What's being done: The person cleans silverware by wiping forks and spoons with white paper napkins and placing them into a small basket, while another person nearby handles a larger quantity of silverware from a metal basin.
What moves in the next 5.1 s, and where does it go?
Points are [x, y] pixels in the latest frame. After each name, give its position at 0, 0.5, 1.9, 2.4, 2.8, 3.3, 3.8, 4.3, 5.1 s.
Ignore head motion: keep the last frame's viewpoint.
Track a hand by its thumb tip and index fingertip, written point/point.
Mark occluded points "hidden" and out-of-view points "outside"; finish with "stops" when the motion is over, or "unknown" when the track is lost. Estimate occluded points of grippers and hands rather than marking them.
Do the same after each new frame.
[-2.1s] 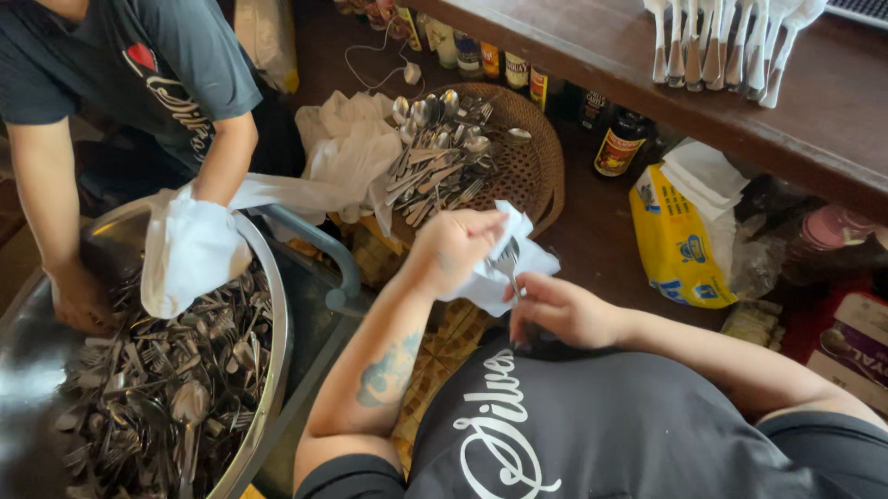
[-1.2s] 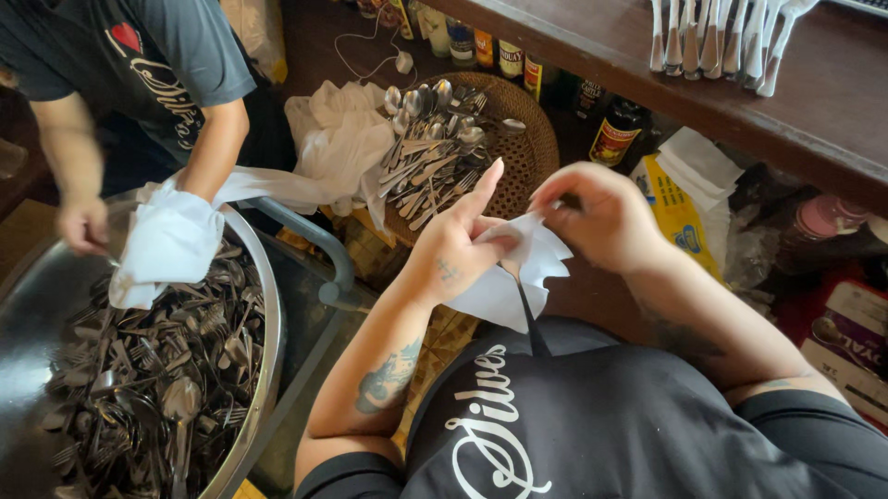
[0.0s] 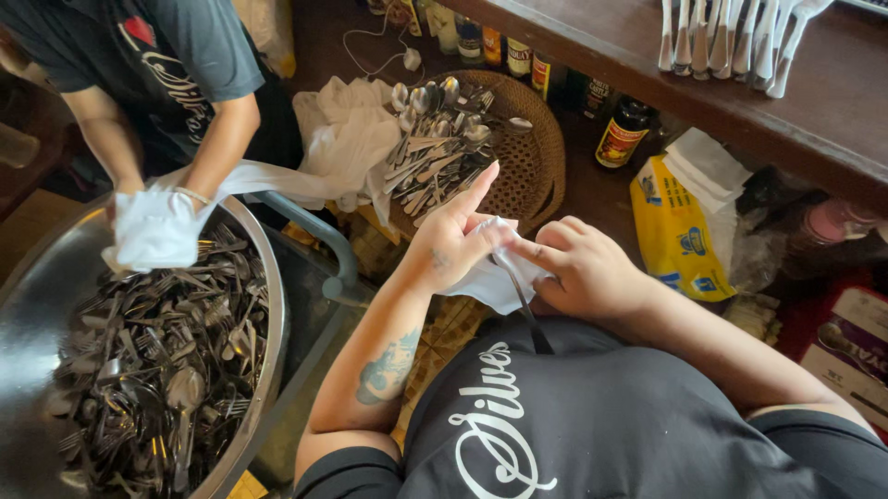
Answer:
spoon and fork pair: [519, 291] [528, 300] [525, 299] [506, 243] [527, 261] [505, 240] [527, 234] [526, 235] [537, 246]
white paper napkin: [499, 274] [511, 270] [506, 257] [471, 214] [503, 236] [483, 219] [488, 221] [480, 212] [488, 217]
left hand: [504, 237]/[492, 163] [500, 249]/[507, 173] [496, 234]/[509, 234] [448, 194]/[463, 195] [488, 216]/[506, 214] [474, 207]/[486, 203] [481, 212]/[486, 192] [476, 206]/[485, 193] [501, 225]/[514, 212]
right hand: [545, 275]/[509, 237] [516, 242]/[524, 227] [517, 250]/[515, 223] [514, 252]/[512, 267] [510, 224]/[506, 213] [527, 254]/[483, 229] [534, 251]/[522, 223] [533, 246]/[545, 269] [548, 257]/[550, 265]

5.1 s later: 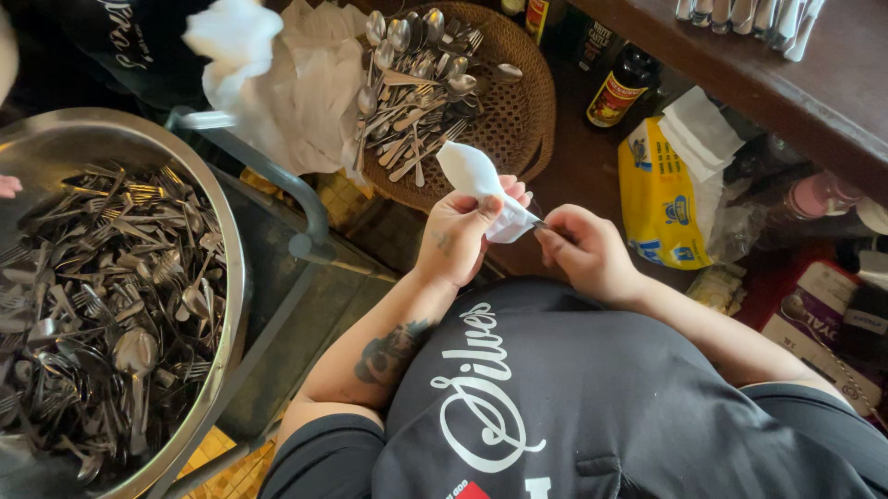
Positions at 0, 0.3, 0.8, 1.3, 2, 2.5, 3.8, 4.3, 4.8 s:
spoon and fork pair: [531, 220] [533, 221] [530, 215] [521, 212] [534, 231] [521, 226] [541, 226] [536, 212] [535, 196]
white paper napkin: [481, 186] [490, 188] [482, 184] [458, 164] [472, 179] [463, 181] [481, 175] [484, 155] [484, 152]
left hand: [496, 196]/[510, 182] [511, 205]/[520, 193] [502, 195]/[510, 191] [495, 192]/[503, 190] [504, 207]/[509, 205] [500, 205]/[503, 205] [515, 206]/[521, 205] [522, 197]/[531, 199] [532, 194]/[539, 193]
right hand: [543, 232]/[543, 240] [557, 229]/[557, 252] [553, 224]/[558, 247] [541, 227]/[537, 239] [550, 237]/[553, 263] [535, 242]/[532, 250] [557, 232]/[552, 255] [552, 230]/[544, 242] [546, 216]/[552, 212]

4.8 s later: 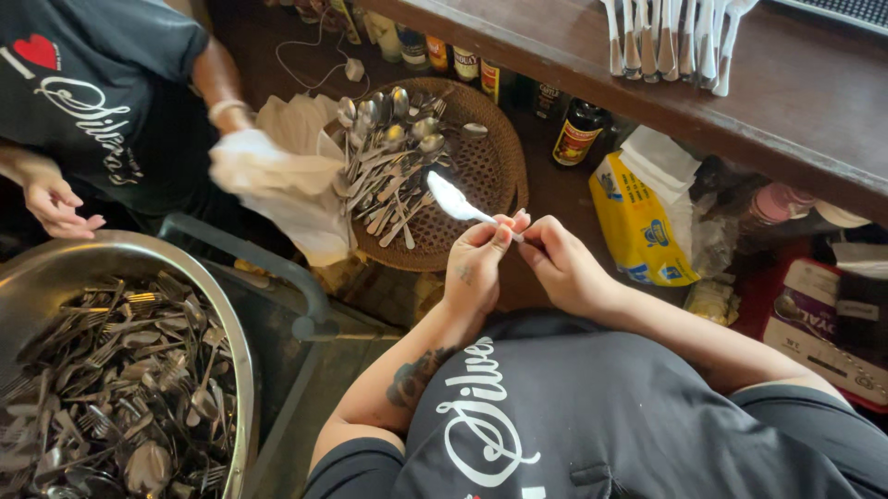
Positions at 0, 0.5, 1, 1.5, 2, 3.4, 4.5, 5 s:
spoon and fork pair: [508, 231] [589, 156] [731, 33] hidden hidden hidden hidden hidden
white paper napkin: [454, 200] [557, 99] [737, 9] hidden hidden hidden hidden hidden
left hand: [506, 229]/[512, 227] [466, 230]/[479, 218] [429, 261]/[435, 252] [433, 256]/[438, 246] [430, 277]/[434, 266] [470, 323]/[473, 310] stops
right hand: [520, 249]/[525, 244] [589, 178]/[600, 181] [703, 46]/[725, 38] [717, 154]/[714, 151] [672, 167]/[677, 157] [665, 158]/[675, 155] [661, 162]/[671, 156] [671, 164]/[671, 156]

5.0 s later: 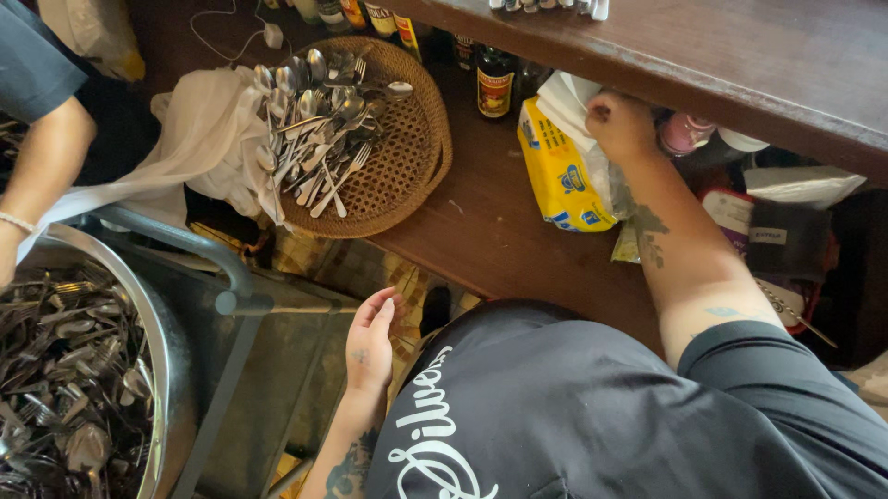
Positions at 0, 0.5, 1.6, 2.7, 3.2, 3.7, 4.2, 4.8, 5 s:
white paper napkin: [569, 103] [577, 130] [439, 256] [442, 263] [428, 220] [439, 222] [442, 244] [436, 243] [427, 237]
white paper napkin: hidden hidden [573, 105] [571, 105] [451, 238] [445, 231] [445, 247] stops
left hand: [387, 304]/[392, 291] [411, 289]/[414, 275] [436, 260]/[403, 235] [435, 257]/[435, 238] [424, 222]/[444, 216] [435, 236]/[401, 188] [408, 237]/[383, 190] [418, 247]/[401, 197] [422, 243]/[431, 208]
right hand: [590, 116]/[590, 108] [583, 136]/[584, 116] [592, 114]/[594, 107] [592, 117]/[595, 107] [468, 225]/[472, 212] [445, 232]/[441, 216] [447, 226]/[451, 208] [448, 230]/[449, 208] [446, 234]/[445, 212]

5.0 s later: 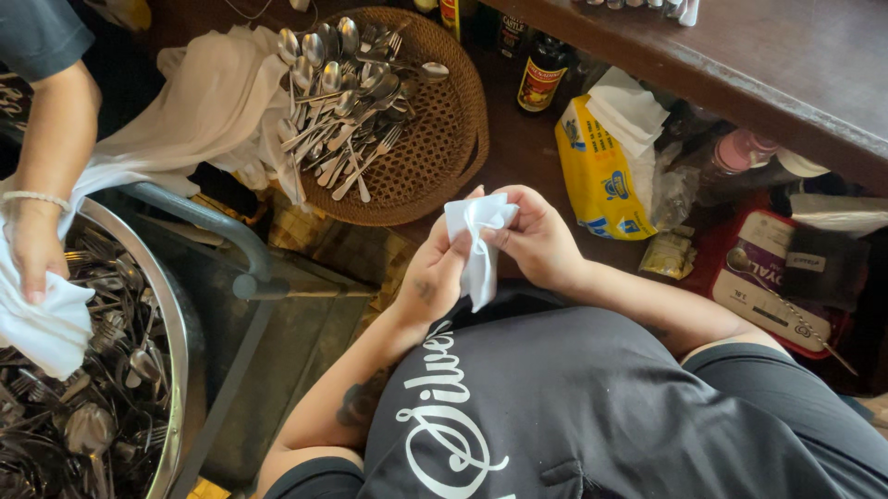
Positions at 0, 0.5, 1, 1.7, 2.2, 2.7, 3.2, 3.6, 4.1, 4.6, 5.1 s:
white paper napkin: [469, 229] [284, 181] [469, 196] [469, 216] [471, 218] [460, 212] [449, 211] [451, 200] [421, 207] [282, 301] [251, 303]
white paper napkin: [483, 244] [501, 218] [485, 242] [489, 242] [487, 242] [480, 217] [495, 233] [481, 245] [444, 245] [311, 304] [270, 309]
left hand: [466, 235]/[475, 199] [339, 193]/[333, 181] [450, 206]/[478, 197] [454, 243]/[470, 184] [471, 227]/[469, 183] [426, 210]/[409, 167] [437, 218]/[409, 170] [438, 216]/[423, 171] [412, 231]/[410, 199] [273, 318]/[270, 293] [233, 323]/[231, 295]
right hand: [488, 227]/[489, 204] [516, 194]/[503, 183] [479, 229]/[478, 207] [484, 226]/[473, 203] [484, 226]/[475, 204] [510, 198]/[499, 188] [502, 219]/[483, 210] [483, 224]/[472, 216] [456, 215]/[444, 213] [423, 162]/[426, 157] [391, 143]/[402, 143]

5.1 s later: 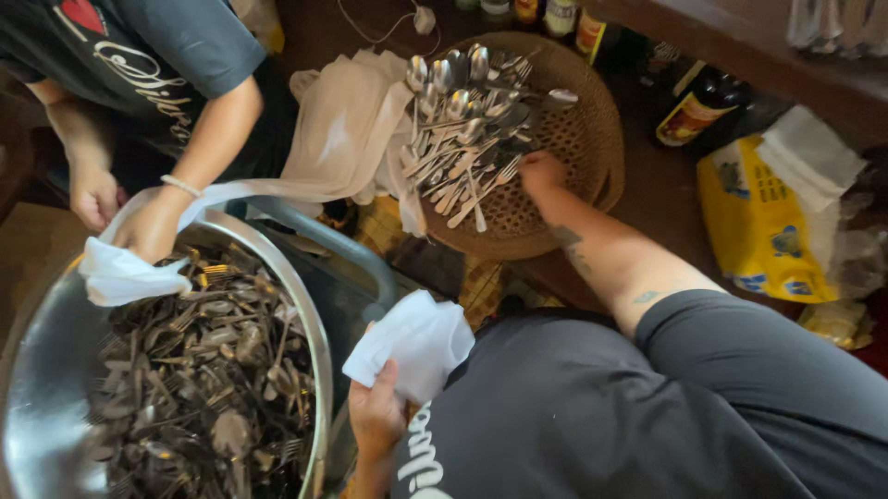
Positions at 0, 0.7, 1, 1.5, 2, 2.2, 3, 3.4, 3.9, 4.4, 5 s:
white paper napkin: [402, 342] [351, 361] [333, 356] [347, 347] [359, 369] [377, 334] [530, 270] [545, 262] [510, 241] [775, 247] [733, 251]
white paper napkin: [420, 349] [379, 369] [389, 377] [396, 375] [391, 375] [406, 346] [557, 291] [568, 284] [526, 261] [796, 283] [764, 280]
spoon and fork pair: hidden hidden hidden [470, 138] [497, 133] [538, 166] [708, 260] [796, 279] [752, 294] [795, 284] [772, 294]
left hand: [388, 365]/[380, 332] [336, 382]/[323, 350] [334, 374]/[318, 345] [351, 368]/[338, 340] [350, 370]/[338, 338] [365, 343]/[367, 325] [522, 270]/[523, 250] [545, 266]/[543, 242] [520, 235]/[515, 222] [677, 182]/[764, 200] [727, 213]/[739, 197]
right hand: [513, 163]/[522, 162] [481, 147]/[498, 148] [492, 137]/[502, 140] [470, 124]/[472, 117] [492, 105]/[497, 106] [565, 97]/[559, 100] [713, 215]/[696, 227] [823, 236]/[792, 245] [755, 306]/[720, 297] [816, 306]/[760, 292] [780, 306]/[733, 295]

